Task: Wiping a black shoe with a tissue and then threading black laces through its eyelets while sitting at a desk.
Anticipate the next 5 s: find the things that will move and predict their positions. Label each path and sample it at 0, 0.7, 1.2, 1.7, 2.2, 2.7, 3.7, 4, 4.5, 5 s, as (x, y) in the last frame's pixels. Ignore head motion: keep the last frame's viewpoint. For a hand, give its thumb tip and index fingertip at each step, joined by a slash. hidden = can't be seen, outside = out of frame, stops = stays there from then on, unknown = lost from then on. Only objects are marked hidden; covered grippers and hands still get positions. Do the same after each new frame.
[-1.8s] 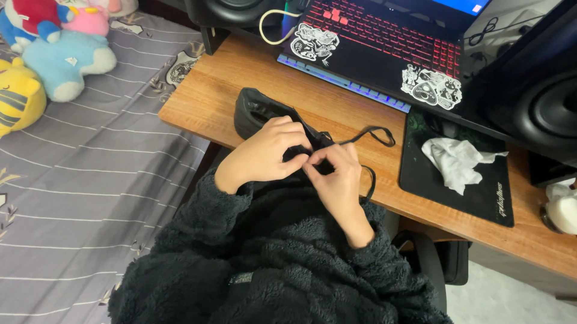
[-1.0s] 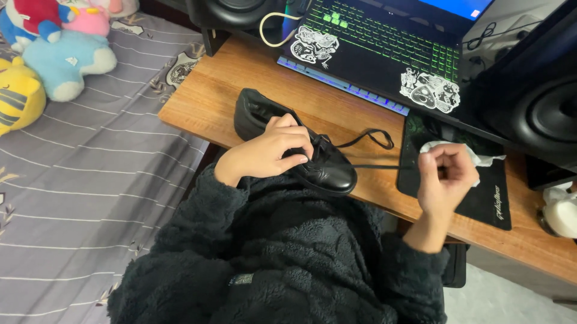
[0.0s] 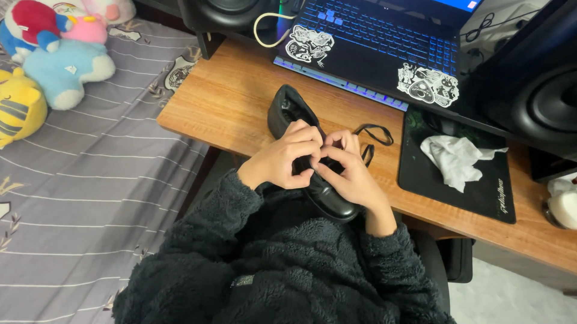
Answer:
black shoelace: (347, 147) (331, 153) (338, 152) (341, 157) (343, 167) (342, 167) (344, 155) (346, 163) (342, 167) (334, 168)
left hand: (314, 172)/(310, 166) (315, 168)/(302, 159) (312, 165)/(297, 159) (297, 155)/(287, 156) (306, 161)/(289, 155) (314, 166)/(301, 161) (296, 160)/(295, 155) (304, 159)/(304, 158) (310, 168)/(309, 159) (309, 168)/(304, 160)
right hand: (314, 166)/(314, 162) (325, 155)/(324, 154) (408, 134)/(411, 134) (493, 148)/(485, 152) (550, 185)/(535, 192) (459, 140)/(458, 133) (412, 132)/(412, 129) (367, 140)/(369, 134) (325, 168)/(325, 165) (312, 171)/(315, 164)

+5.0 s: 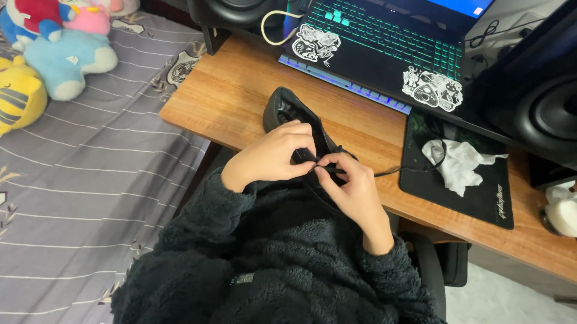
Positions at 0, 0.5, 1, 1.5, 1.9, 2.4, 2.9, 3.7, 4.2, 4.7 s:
black shoelace: (339, 168) (337, 170) (337, 170) (337, 170) (333, 167) (331, 167) (349, 163) (325, 163) (320, 157) (323, 142)
left hand: (314, 167)/(309, 159) (312, 169)/(307, 165) (313, 166)/(312, 161) (310, 161)/(306, 156) (310, 157)/(304, 152) (306, 153)/(302, 151) (304, 151)/(302, 148) (309, 149)/(305, 143) (303, 146)/(298, 141) (299, 144)/(290, 138)
right hand: (316, 170)/(320, 163) (317, 172)/(320, 169) (326, 175)/(330, 169) (317, 172)/(315, 169) (314, 164)/(319, 162) (315, 159)/(319, 161) (308, 160)/(311, 164) (315, 149)/(305, 136) (306, 150)/(303, 145) (342, 135)/(342, 135)

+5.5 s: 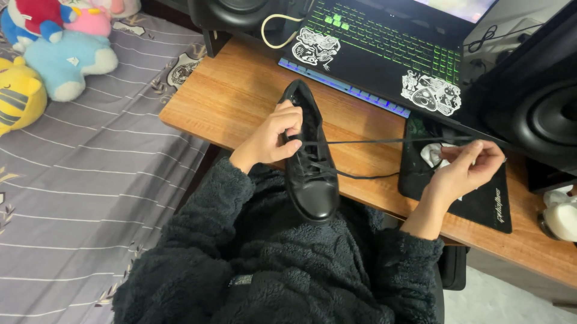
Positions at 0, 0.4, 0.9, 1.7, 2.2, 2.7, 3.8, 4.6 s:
black shoelace: (340, 144) (339, 146) (329, 154) (311, 161) (331, 168) (339, 178) (338, 185) (333, 160)
left hand: (303, 140)/(285, 136) (308, 142)/(296, 137) (310, 133)/(302, 143) (296, 104)/(292, 79) (316, 135)/(307, 129) (324, 149)/(309, 146) (320, 147)/(306, 149) (319, 139)/(308, 141)
right hand: (480, 142)/(474, 145) (472, 139)/(464, 143) (462, 133)/(458, 138) (338, 170)/(341, 164) (395, 188)/(392, 185) (524, 248)/(528, 234) (483, 179)/(460, 176) (328, 138)/(331, 130)

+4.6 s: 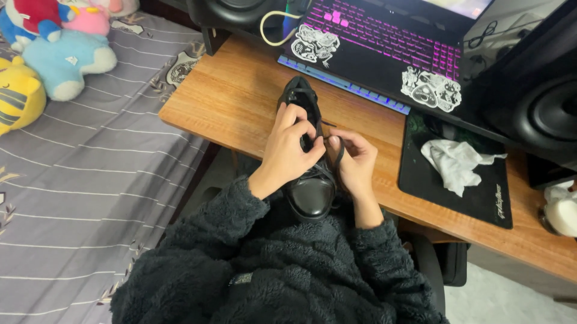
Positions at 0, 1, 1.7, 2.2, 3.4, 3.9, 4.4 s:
black shoelace: (334, 159) (333, 161) (329, 159) (329, 160) (330, 161) (328, 159) (319, 146)
left hand: (319, 138)/(308, 140) (321, 140)/(312, 140) (314, 138)/(309, 140) (306, 126)/(303, 131) (314, 139)/(312, 138) (311, 126)/(310, 135) (269, 96)/(272, 106)
right hand: (328, 136)/(331, 129) (326, 140)/(331, 136) (319, 141)/(322, 134) (320, 141)/(322, 136) (322, 141)/(322, 138) (324, 141)/(325, 139) (331, 136)/(325, 143)

